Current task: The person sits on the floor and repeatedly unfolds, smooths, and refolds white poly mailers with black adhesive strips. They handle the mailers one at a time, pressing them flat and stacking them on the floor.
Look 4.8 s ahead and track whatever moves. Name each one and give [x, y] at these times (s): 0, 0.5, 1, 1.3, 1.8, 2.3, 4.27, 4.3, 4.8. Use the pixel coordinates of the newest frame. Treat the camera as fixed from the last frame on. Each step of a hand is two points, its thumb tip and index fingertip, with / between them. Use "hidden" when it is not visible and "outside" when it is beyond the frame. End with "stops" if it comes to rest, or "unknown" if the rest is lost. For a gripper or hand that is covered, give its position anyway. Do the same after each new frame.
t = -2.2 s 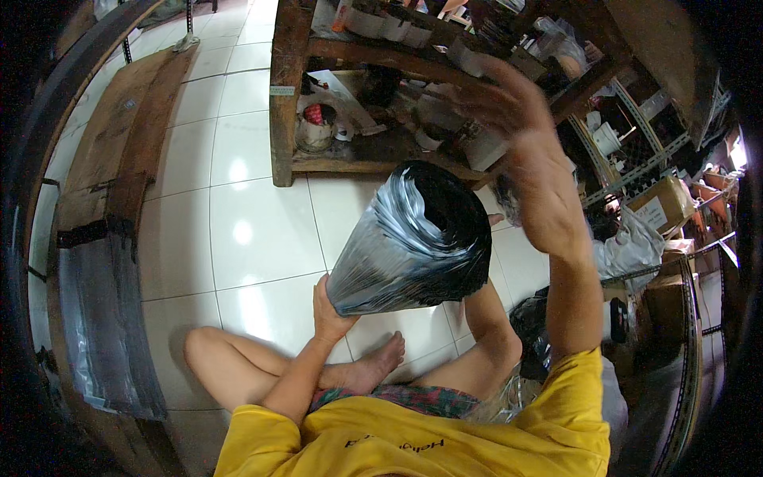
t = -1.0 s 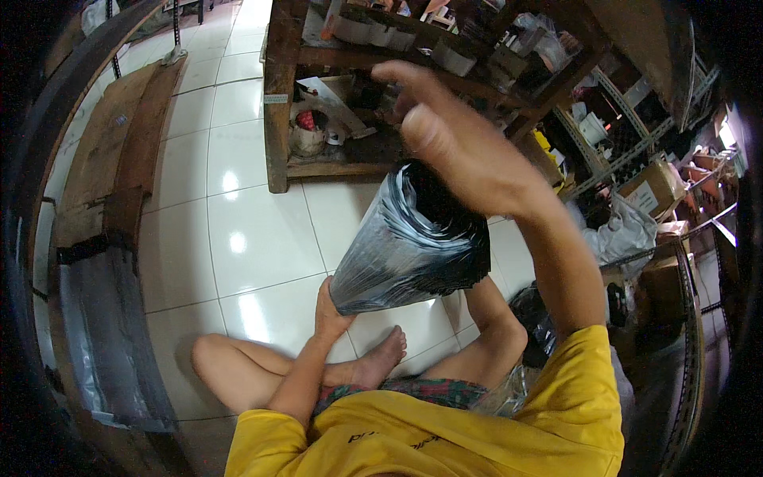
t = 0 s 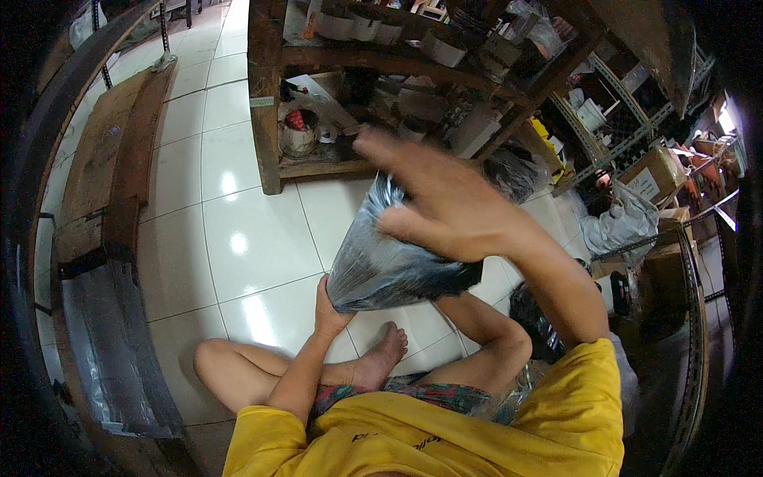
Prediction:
stack of white poly mailers: [387, 260] [398, 252] [394, 254] [399, 251] [402, 249] [402, 252] [394, 260] stops
right hand: [375, 225]/[370, 133] [339, 116]/[341, 49] [417, 199]/[390, 116] [349, 163]/[351, 73] [432, 129]/[422, 94] [428, 184]/[423, 161] [416, 227]/[385, 218] [407, 226]/[387, 214] [429, 227]/[395, 193]

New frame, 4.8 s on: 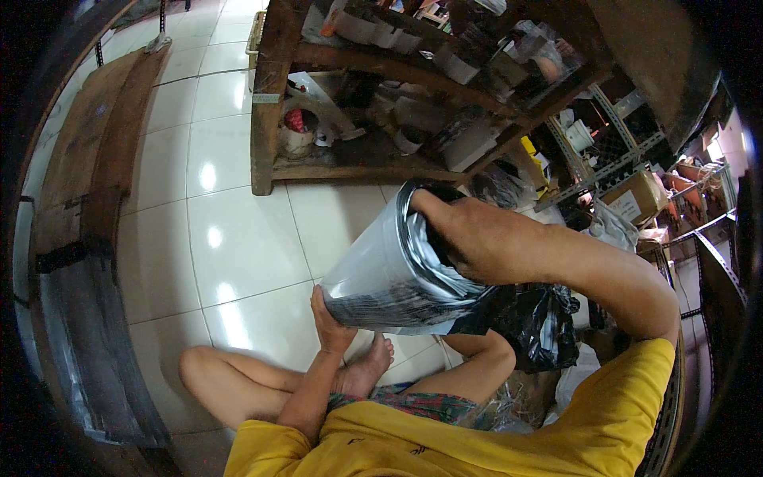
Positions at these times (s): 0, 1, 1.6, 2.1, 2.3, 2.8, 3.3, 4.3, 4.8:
stack of white poly mailers: [397, 272] [396, 261] [393, 261] [395, 258] [398, 257] [395, 258] [395, 253] [398, 257] [395, 264]
right hand: [446, 250]/[416, 213] [440, 228]/[425, 195] [422, 227]/[395, 209] [459, 218]/[450, 192] [453, 231]/[448, 201] [443, 238]/[419, 228] [443, 187]/[424, 149] [365, 176]/[360, 116] [380, 168]/[382, 109]

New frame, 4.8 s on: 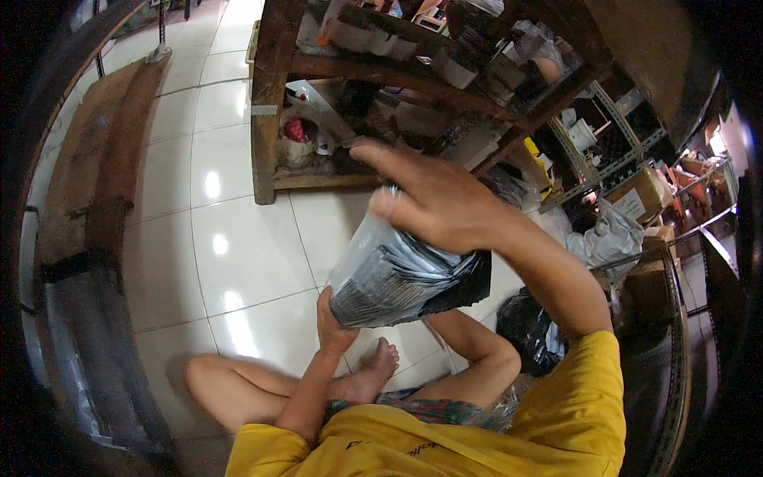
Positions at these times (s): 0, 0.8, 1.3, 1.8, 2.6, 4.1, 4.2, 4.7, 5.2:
stack of white poly mailers: [399, 272] [397, 260] [392, 266] [397, 254] [389, 258] [357, 225] [348, 208] [325, 286] [311, 297]
left hand: [363, 317]/[329, 287] [363, 318]/[329, 288] [360, 311]/[329, 286] [364, 314]/[331, 283] [359, 312]/[330, 283] [345, 308]/[324, 284] [350, 307]/[330, 285] [353, 326]/[326, 308] [340, 331]/[312, 323]
right hand: [375, 183]/[378, 122] [404, 172]/[391, 110] [338, 194]/[347, 133] [424, 182]/[415, 107] [363, 181]/[362, 118] [565, 149]/[475, 116] [460, 189]/[442, 167] [339, 280]/[329, 255] [317, 298]/[323, 285]

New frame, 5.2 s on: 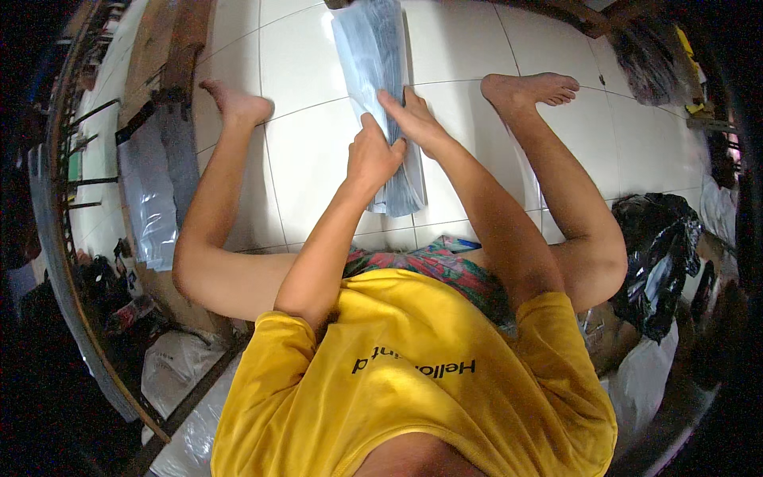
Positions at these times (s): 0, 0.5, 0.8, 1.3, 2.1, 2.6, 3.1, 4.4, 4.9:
stack of white poly mailers: [376, 95] [406, 98] [406, 99] [387, 116] [385, 118] [397, 118] [393, 115] stops
left hand: [403, 140]/[372, 125] [446, 151]/[425, 116] [446, 156]/[432, 122] [351, 138]/[308, 127] [312, 129]/[305, 123] [326, 139]/[318, 137] [324, 136]/[324, 141] [341, 197]/[340, 201] [356, 214]/[318, 179]
right hand: [378, 93]/[402, 88] [434, 110]/[442, 101] [444, 127]/[452, 118] [446, 130]/[461, 114] [462, 127]/[468, 109] [479, 114]/[483, 104] [488, 121]/[494, 116] [495, 159]/[502, 145] [478, 181]/[484, 142]

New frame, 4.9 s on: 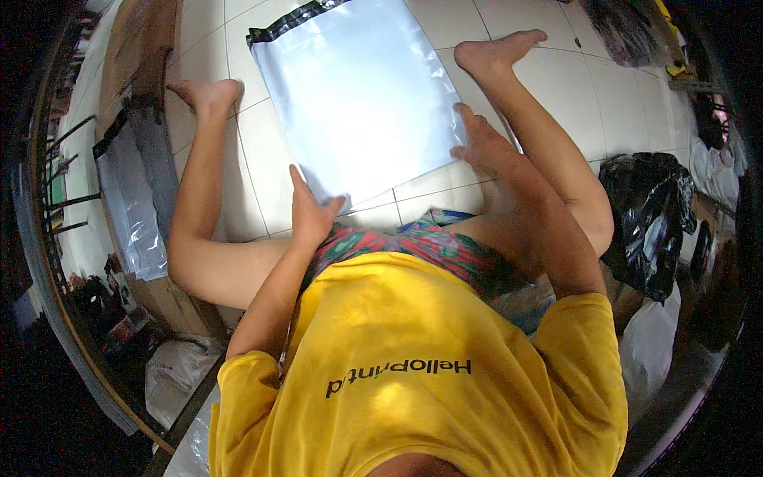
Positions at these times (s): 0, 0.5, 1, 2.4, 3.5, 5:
left hand: [335, 197]/[292, 166] [336, 211]/[317, 179] [336, 210]/[319, 189] [335, 14]/[331, 9] [290, 84]/[281, 95] [318, 162]/[317, 169]
right hand: [457, 150]/[459, 109] [469, 151]/[457, 129] [473, 150]/[461, 133] [411, 215]/[414, 216] [447, 45]/[463, 49] [457, 90]/[469, 91]

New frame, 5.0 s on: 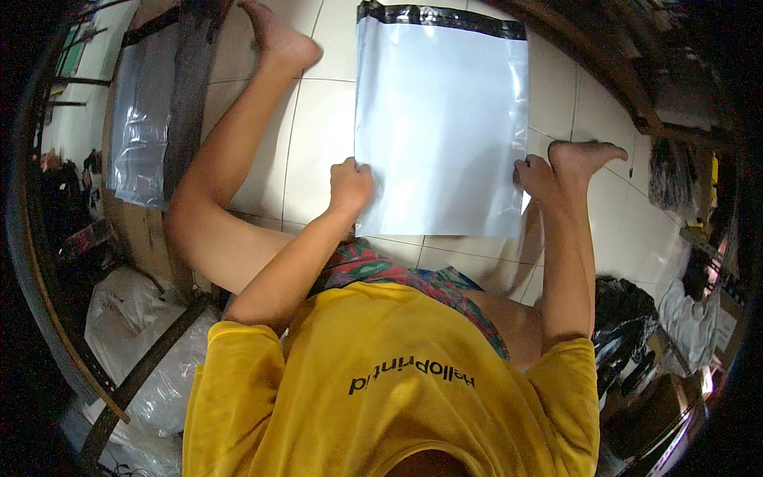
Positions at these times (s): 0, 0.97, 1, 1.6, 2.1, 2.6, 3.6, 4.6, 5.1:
left hand: [364, 166]/[357, 169] [403, 239]/[415, 216] [400, 242]/[410, 220] [381, 240]/[395, 203] [403, 244]/[416, 200] [425, 243]/[437, 210] [418, 248]/[441, 212] [486, 190]/[515, 171] [520, 90]/[534, 72]
right hand: [517, 162]/[524, 166] [428, 206]/[437, 175] [409, 211]/[420, 177] [454, 223]/[469, 183] [471, 215]/[483, 179] [385, 232]/[361, 207] [375, 74]/[352, 42] [436, 205]/[452, 176] [434, 216]/[455, 179]

